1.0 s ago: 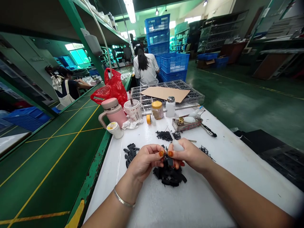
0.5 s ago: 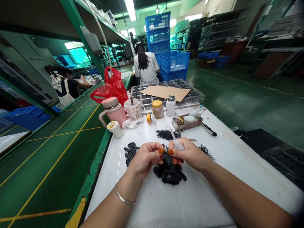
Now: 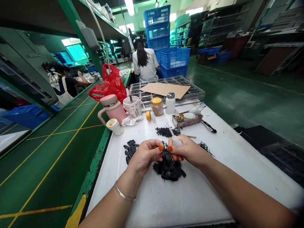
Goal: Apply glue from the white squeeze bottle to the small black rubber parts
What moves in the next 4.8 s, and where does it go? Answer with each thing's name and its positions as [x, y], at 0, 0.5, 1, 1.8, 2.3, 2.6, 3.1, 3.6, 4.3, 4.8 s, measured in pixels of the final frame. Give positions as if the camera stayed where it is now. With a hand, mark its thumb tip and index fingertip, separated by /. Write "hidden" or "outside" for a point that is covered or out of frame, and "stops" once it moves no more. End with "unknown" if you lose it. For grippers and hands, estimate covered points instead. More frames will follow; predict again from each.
white squeeze glue bottle: [176, 141] [185, 140] [190, 130] [197, 145] [191, 150] [192, 154] [198, 141] [199, 129] [182, 139] [183, 138]
small black rubber part: hidden hidden hidden hidden [139, 133] [142, 136] [149, 140] [161, 147] [163, 146] [164, 145]
left hand: [168, 148]/[165, 149] [148, 133]/[147, 133] [135, 134]/[137, 132] [138, 140]/[139, 141] [141, 130]/[140, 130] [143, 131]/[145, 132] [150, 134]/[152, 135] [164, 146]/[167, 141] [164, 147]/[165, 135] [167, 149]/[168, 144]
right hand: [165, 149]/[173, 154] [177, 149]/[185, 150] [184, 135]/[190, 139] [199, 153]/[198, 154] [198, 159]/[193, 153] [198, 157]/[195, 155] [200, 148]/[195, 147] [192, 138]/[189, 137] [168, 147]/[170, 146] [169, 144]/[170, 143]

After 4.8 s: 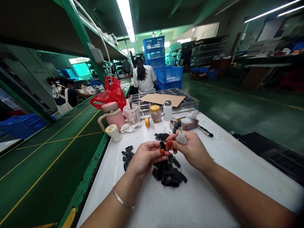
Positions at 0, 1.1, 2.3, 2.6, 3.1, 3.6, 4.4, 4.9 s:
white squeeze glue bottle: [181, 137] [177, 146] [181, 130] [186, 125] [186, 129] [184, 137] [191, 132] [191, 129]
small black rubber part: [163, 146] [161, 144] [160, 145] [161, 141] [159, 143] [150, 136] [163, 148] [160, 146]
left hand: [166, 151]/[167, 146] [165, 148]/[161, 145] [163, 144]/[162, 140] [162, 144]/[162, 140] [159, 145]/[153, 128] [151, 138]/[143, 125] [163, 152]/[162, 137] [157, 149]/[155, 130]
right hand: [168, 143]/[168, 143] [168, 147]/[172, 151] [178, 128]/[172, 121] [181, 126]/[183, 122] [182, 127]/[184, 126] [178, 139]/[179, 138] [182, 133]/[184, 133] [182, 133]/[184, 129]

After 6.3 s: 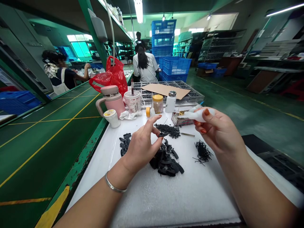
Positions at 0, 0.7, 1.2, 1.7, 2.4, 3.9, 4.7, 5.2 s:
white squeeze glue bottle: [200, 115] [179, 130] [176, 137] [183, 129] [192, 122] [189, 124] [185, 136] [181, 139]
small black rubber part: [163, 134] [167, 132] [166, 133] [165, 130] hidden hidden hidden [166, 145]
left hand: [159, 137]/[160, 116] [167, 134]/[156, 115] [167, 135]/[170, 139] [165, 135]/[167, 133] [158, 129]/[158, 128] [158, 130]/[157, 127] [157, 139]/[155, 140] [163, 142]/[156, 145]
right hand: [201, 110]/[197, 113] [168, 132]/[167, 135] [173, 136]/[168, 135] [170, 130]/[169, 125] [180, 122]/[185, 130] [178, 124]/[182, 132] [171, 138]/[176, 146] [169, 142]/[174, 151]

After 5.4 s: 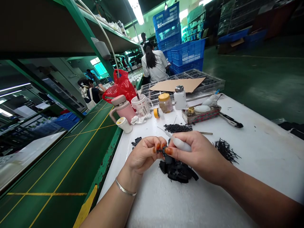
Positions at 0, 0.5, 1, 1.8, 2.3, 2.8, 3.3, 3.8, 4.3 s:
left hand: [162, 148]/[157, 150] [162, 149]/[158, 151] [161, 145]/[158, 142] [160, 145]/[157, 144] [161, 147]/[158, 148] [161, 148]/[159, 149] [160, 144]/[157, 143] [163, 145]/[160, 147] [163, 146]/[161, 149]

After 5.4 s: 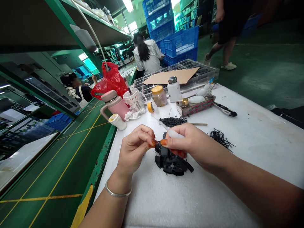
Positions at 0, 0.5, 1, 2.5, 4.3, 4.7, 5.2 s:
white squeeze glue bottle: [175, 134] [173, 137] [174, 133] [174, 134] [211, 117] [204, 126] [204, 123]
small black rubber part: hidden hidden hidden hidden hidden [128, 129] [145, 132]
left hand: [155, 142]/[155, 146] [153, 148]/[158, 156] unknown
right hand: [164, 145]/[173, 149] [164, 150]/[171, 150] [157, 142]/[168, 144] [162, 140]/[169, 144] [207, 128]/[209, 127] [210, 139]/[209, 133] [212, 139]/[209, 130]

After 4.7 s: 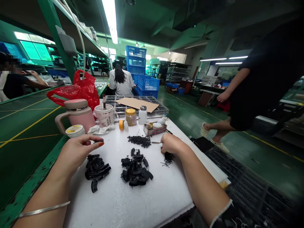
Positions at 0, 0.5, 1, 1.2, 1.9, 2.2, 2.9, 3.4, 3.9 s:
white squeeze glue bottle: [161, 144] [162, 141] [162, 139] [162, 137] [162, 144] [161, 139] [147, 149] [145, 150] [141, 155]
small black rubber part: [98, 142] [119, 145] [122, 145] [124, 146] [131, 151] [132, 151] [134, 151] [135, 152] [134, 149]
left hand: [104, 142]/[101, 141] [121, 147]/[120, 142] [124, 146]/[122, 144] [128, 148]/[126, 146] [132, 153]/[133, 145] [133, 154]/[134, 146] [135, 155]/[137, 149] stops
right hand: [164, 153]/[164, 149] [165, 153]/[164, 147] [166, 151]/[163, 147] [161, 143]/[159, 143] [164, 151]/[162, 152] [160, 146]/[158, 148] [142, 154]/[141, 152] [142, 155]/[141, 155] [140, 156]/[138, 155]

